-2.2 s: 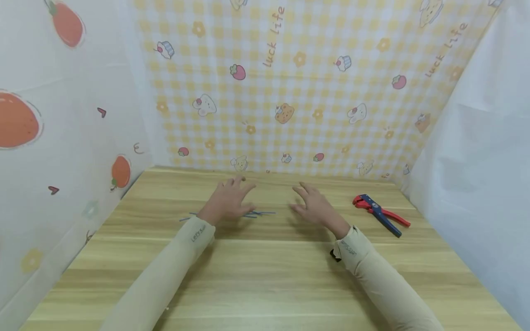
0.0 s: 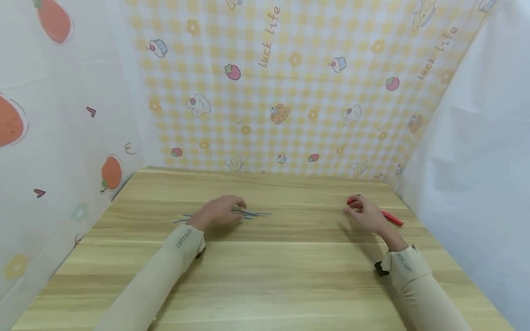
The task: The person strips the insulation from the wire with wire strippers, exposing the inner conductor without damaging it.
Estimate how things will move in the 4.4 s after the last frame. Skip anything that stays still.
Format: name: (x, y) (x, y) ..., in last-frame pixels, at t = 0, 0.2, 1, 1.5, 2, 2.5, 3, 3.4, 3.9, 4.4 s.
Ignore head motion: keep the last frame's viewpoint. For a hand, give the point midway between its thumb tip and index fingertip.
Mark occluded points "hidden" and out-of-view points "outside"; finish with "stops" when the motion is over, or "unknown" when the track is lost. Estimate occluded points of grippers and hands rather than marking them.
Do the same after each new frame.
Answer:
red and blue wire stripper: (372, 211) (372, 211) (372, 211) (369, 212) (364, 212) (358, 209) (344, 206) (326, 208) (306, 210) (299, 204)
right hand: (344, 204) (353, 204) (381, 211) (375, 219) (371, 217) (366, 212) (351, 209) (331, 208) (312, 212) (303, 209)

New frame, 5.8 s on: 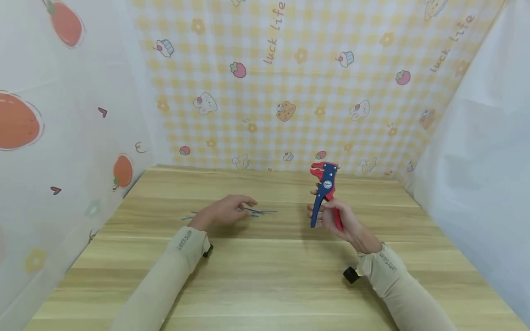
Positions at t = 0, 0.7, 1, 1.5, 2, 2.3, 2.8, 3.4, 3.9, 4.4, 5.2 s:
red and blue wire stripper: (326, 191) (312, 197) (308, 198) (306, 199) (308, 201) (308, 200) (308, 201) (304, 204) stops
thin blue-gray wire: (229, 213) (229, 213) (229, 213) (229, 213) (229, 213) (229, 212) (228, 210) (226, 205) (228, 197) (231, 193) (231, 198)
left hand: (251, 209) (253, 203) (255, 204) (261, 206) (264, 212) (264, 214) (262, 211) (261, 202) (261, 192) stops
right hand: (314, 199) (305, 207) (301, 207) (298, 208) (299, 209) (300, 210) (300, 212) (296, 213) stops

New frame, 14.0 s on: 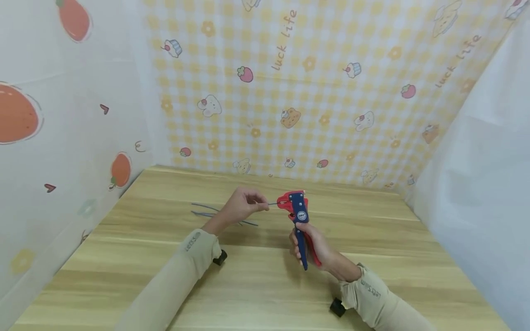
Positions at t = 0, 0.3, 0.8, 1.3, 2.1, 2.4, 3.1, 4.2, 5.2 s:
thin blue-gray wire: (237, 207) (237, 206) (237, 206) (234, 206) (235, 207) (235, 206) (226, 206) (223, 209) (219, 226)
left hand: (265, 208) (264, 206) (264, 207) (257, 205) (257, 207) (254, 205) (247, 204) (245, 210) (245, 232)

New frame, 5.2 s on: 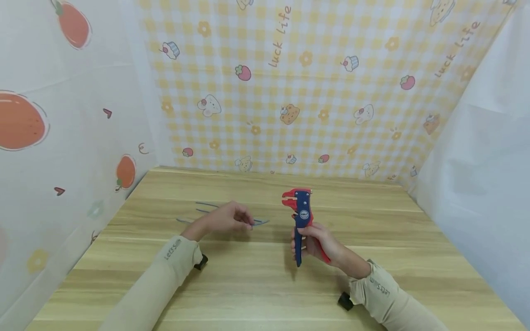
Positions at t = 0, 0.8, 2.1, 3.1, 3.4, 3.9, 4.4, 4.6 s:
left hand: (248, 228) (249, 239) (250, 237) (236, 215) (234, 215) stops

